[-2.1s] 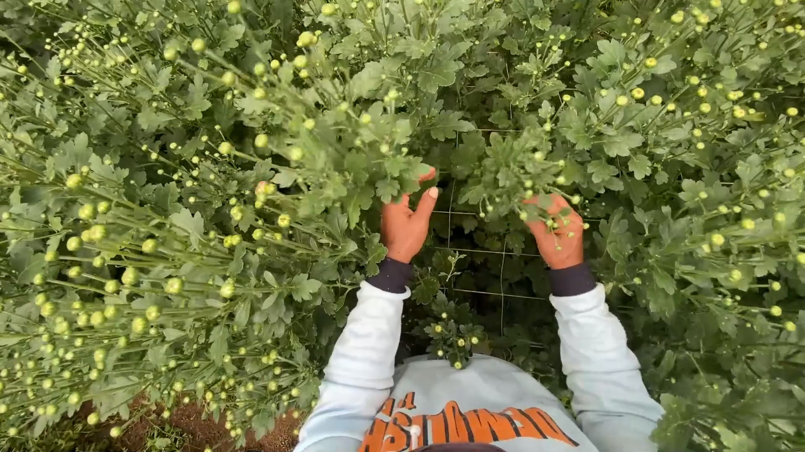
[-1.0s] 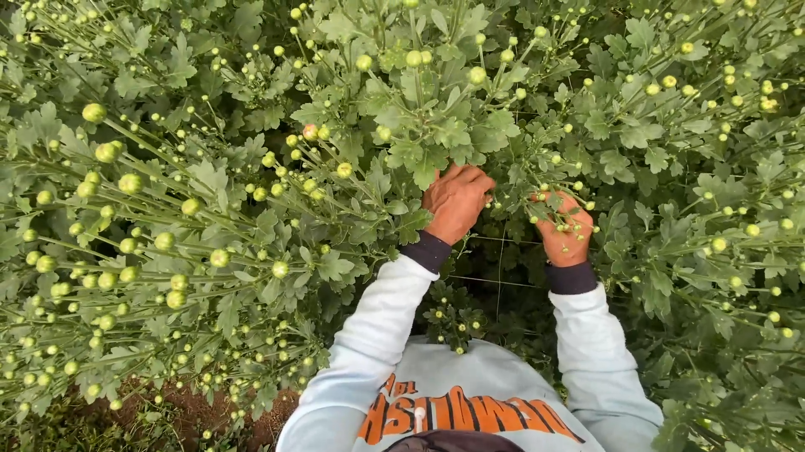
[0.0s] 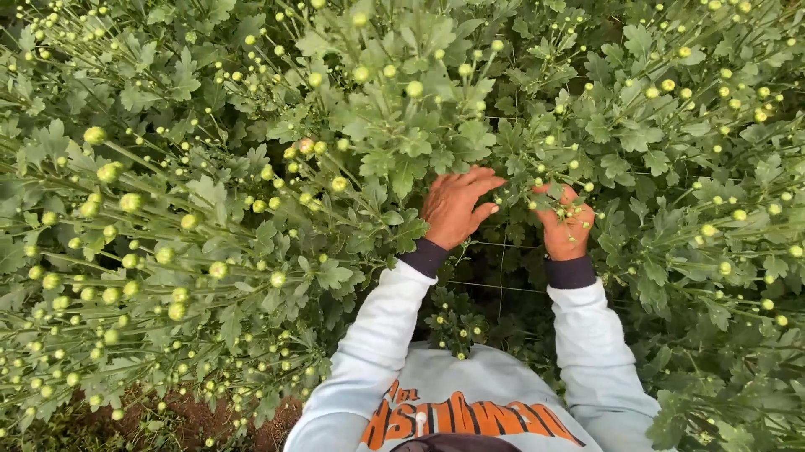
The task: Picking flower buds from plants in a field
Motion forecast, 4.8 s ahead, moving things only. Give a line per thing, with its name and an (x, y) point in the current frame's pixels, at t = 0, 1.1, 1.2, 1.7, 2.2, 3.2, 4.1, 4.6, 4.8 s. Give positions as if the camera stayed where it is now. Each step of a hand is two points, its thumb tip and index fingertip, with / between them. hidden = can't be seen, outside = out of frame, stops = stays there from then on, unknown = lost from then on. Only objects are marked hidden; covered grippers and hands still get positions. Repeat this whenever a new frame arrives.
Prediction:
leafy stem with small buds: (543, 169) (536, 151) (529, 152) (507, 121) hidden hidden hidden hidden hidden
leafy stem with round green buds: (402, 126) (402, 126) (402, 126) (392, 118) (446, 150) (388, 113) (357, 157) (369, 158) (364, 155)
left hand: (495, 204)/(501, 179) (480, 191)/(487, 183) (481, 191)/(489, 184) (458, 183)/(446, 162) (439, 206)/(440, 201) (418, 195)/(368, 171) (362, 201)/(364, 190) stops
right hand: (532, 199)/(539, 185) (485, 184)/(485, 187) (494, 187)/(496, 189) (484, 228)/(479, 229) (490, 223)/(487, 214) (429, 153)/(424, 154) (422, 178)/(434, 168) (430, 177)/(446, 188) (438, 172)/(435, 147)

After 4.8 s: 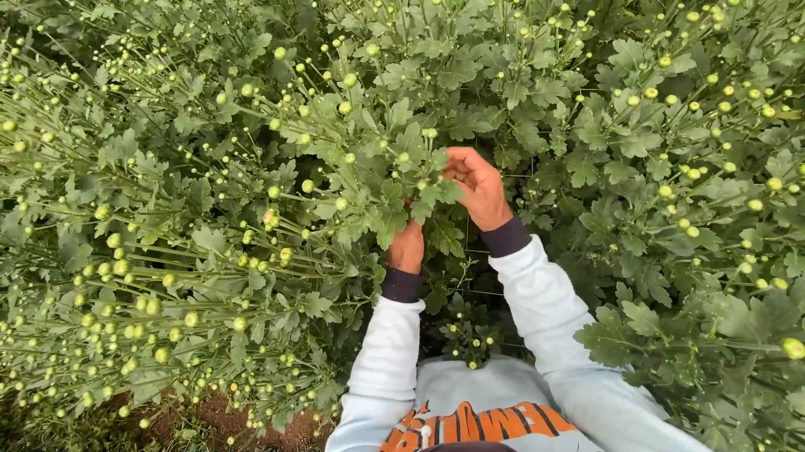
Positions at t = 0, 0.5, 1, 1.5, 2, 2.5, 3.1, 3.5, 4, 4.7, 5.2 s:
leafy stem with round green buds: (384, 169) (359, 178) (303, 203) (249, 220) hidden hidden hidden hidden hidden hidden hidden
tall branching stem with buds: hidden (514, 63) (514, 63) (432, 75) (421, 145) (450, 190) (423, 161) (441, 152) (486, 160) (494, 161) (491, 170)
left hand: (382, 217)/(384, 208) (422, 222)/(368, 223) (409, 189)/(370, 163) (394, 198)/(344, 176) (425, 201)/(386, 178) (427, 210)/(393, 191) (425, 210)/(402, 194) (426, 199)/(416, 199) (455, 217)/(448, 195) (457, 216)/(464, 196) (463, 224)/(463, 203)
right hand: (447, 178)/(444, 156) (406, 217)/(399, 204) (400, 205)/(401, 214) (431, 143)/(439, 130) (452, 176)/(453, 162) (461, 164)/(462, 156) (469, 168)/(466, 168) (494, 200)/(491, 201) (463, 205)/(473, 222) (470, 210)/(479, 226) (489, 217)/(488, 207)

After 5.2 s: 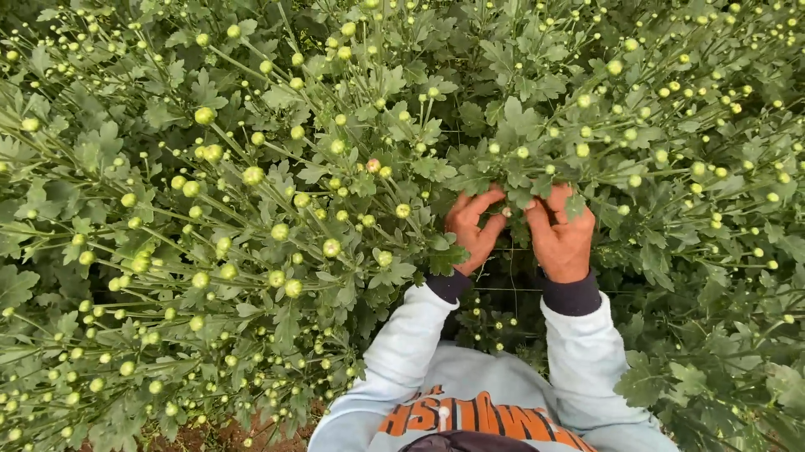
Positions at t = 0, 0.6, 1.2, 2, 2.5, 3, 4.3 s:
tall branching stem with buds: (535, 157) (533, 158) (537, 154) (543, 140) (542, 135) (522, 149) (488, 152)
left hand: (500, 214)/(502, 193) (501, 206)/(503, 193) (501, 198)/(502, 189) (520, 202)/(503, 178) (544, 184)/(550, 161) (524, 185)/(531, 181) (485, 192)/(482, 187)
right hand: (536, 203)/(535, 194) (530, 224)/(530, 226) (566, 238)/(556, 256) (573, 180)/(581, 187) (564, 183)/(570, 190) (549, 188)/(542, 192) (557, 173)/(549, 162)

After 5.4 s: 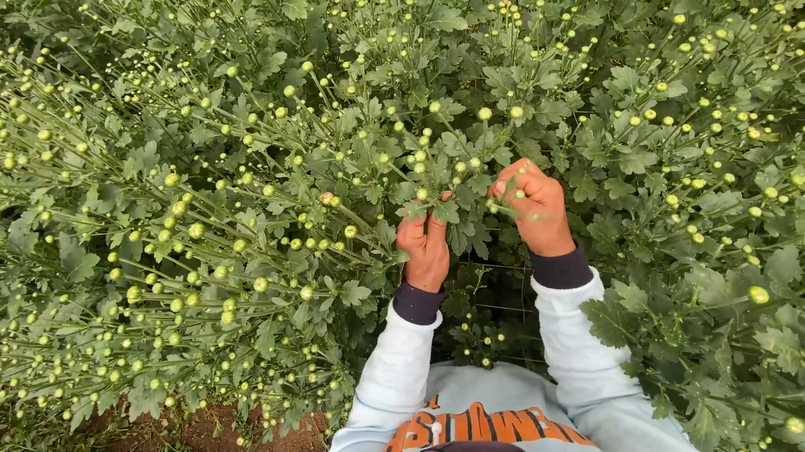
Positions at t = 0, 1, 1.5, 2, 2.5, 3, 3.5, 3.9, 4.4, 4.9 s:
tall branching stem with buds: (450, 173) (452, 173) (460, 180) (460, 181) (498, 194) (496, 188) (581, 178) (607, 216) (614, 222) (616, 224)
left hand: (441, 210)/(441, 205) (451, 219)/(453, 211) (451, 224)/(449, 223) (457, 228)/(463, 220) (476, 230)/(483, 225) (470, 225)/(479, 216) (483, 222)/(487, 209) (511, 197)/(509, 187) (521, 191)/(523, 198) (503, 177)/(508, 183)
right hand: (499, 181)/(499, 196) (516, 180)/(517, 157) (506, 185)/(513, 214) (541, 179)/(534, 188) (517, 191)/(521, 209) (553, 190)/(546, 196) (575, 199)/(588, 204) (610, 241)/(615, 253) (608, 250)/(623, 249) (610, 255)/(628, 256)

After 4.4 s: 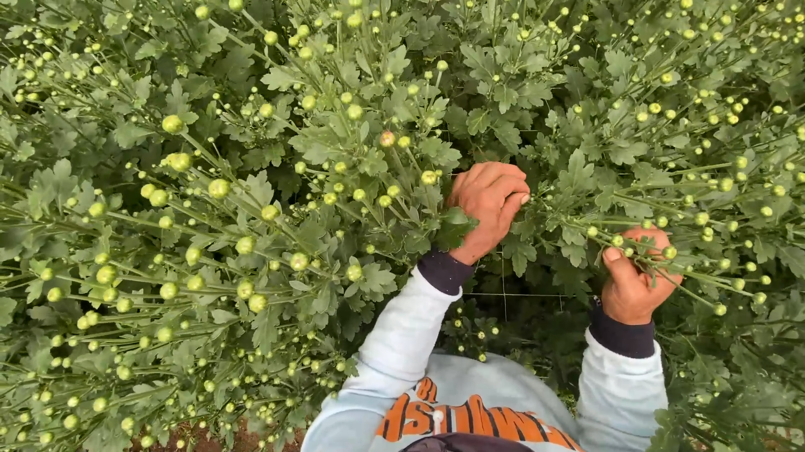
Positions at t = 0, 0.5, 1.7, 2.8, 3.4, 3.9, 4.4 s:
tall branching stem with buds: (610, 213) (611, 215) (630, 147) hidden hidden hidden hidden
slender stem with tiny buds: hidden hidden (500, 47) (500, 47) (362, 74) (445, 149) (453, 191)
left hand: (524, 190)/(525, 197) (517, 184)/(519, 188) (463, 218)/(468, 211) (387, 229)/(319, 206) (394, 228)/(347, 196) (406, 208)/(398, 190) (445, 224)/(438, 186)
right hand: (610, 246)/(623, 242) (610, 250)/(627, 249) (553, 240)/(546, 237) (429, 102)/(453, 74) (401, 115)/(402, 110) (465, 170)/(471, 170) (451, 173)/(462, 164)

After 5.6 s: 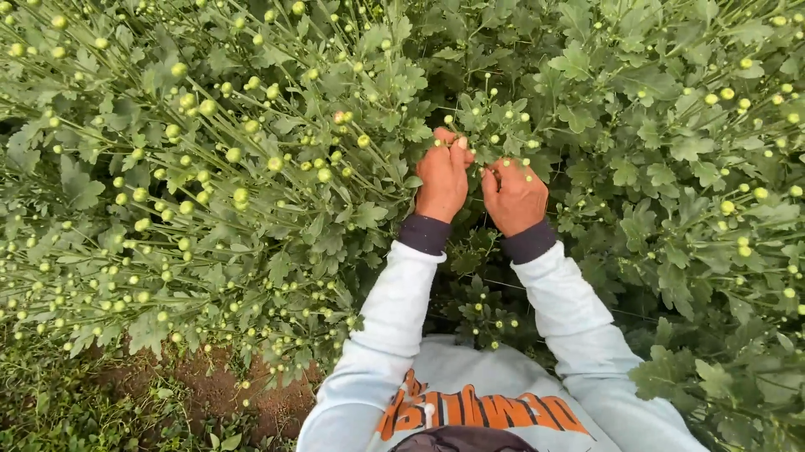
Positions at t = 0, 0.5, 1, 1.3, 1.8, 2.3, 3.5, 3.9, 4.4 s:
slender stem with tiny buds: (497, 132) (504, 133) (505, 167) (509, 176) (501, 183) (504, 183) (503, 178) (495, 88) hidden
left hand: (458, 143)/(465, 152) (475, 152)/(474, 155) (479, 195)/(486, 187) (500, 204)/(493, 198) (501, 214)/(494, 204) (494, 212)/(493, 204) (488, 213)/(486, 204) (484, 206)/(457, 163) (480, 217)/(475, 219)
right hand: (488, 171)/(494, 170) (487, 178)/(495, 191) (615, 163)/(600, 162) (529, 169)/(535, 166) (513, 168)/(533, 180) (526, 170)/(536, 179) (512, 146)/(513, 146) (595, 142)/(637, 95) (425, 202)/(426, 175)

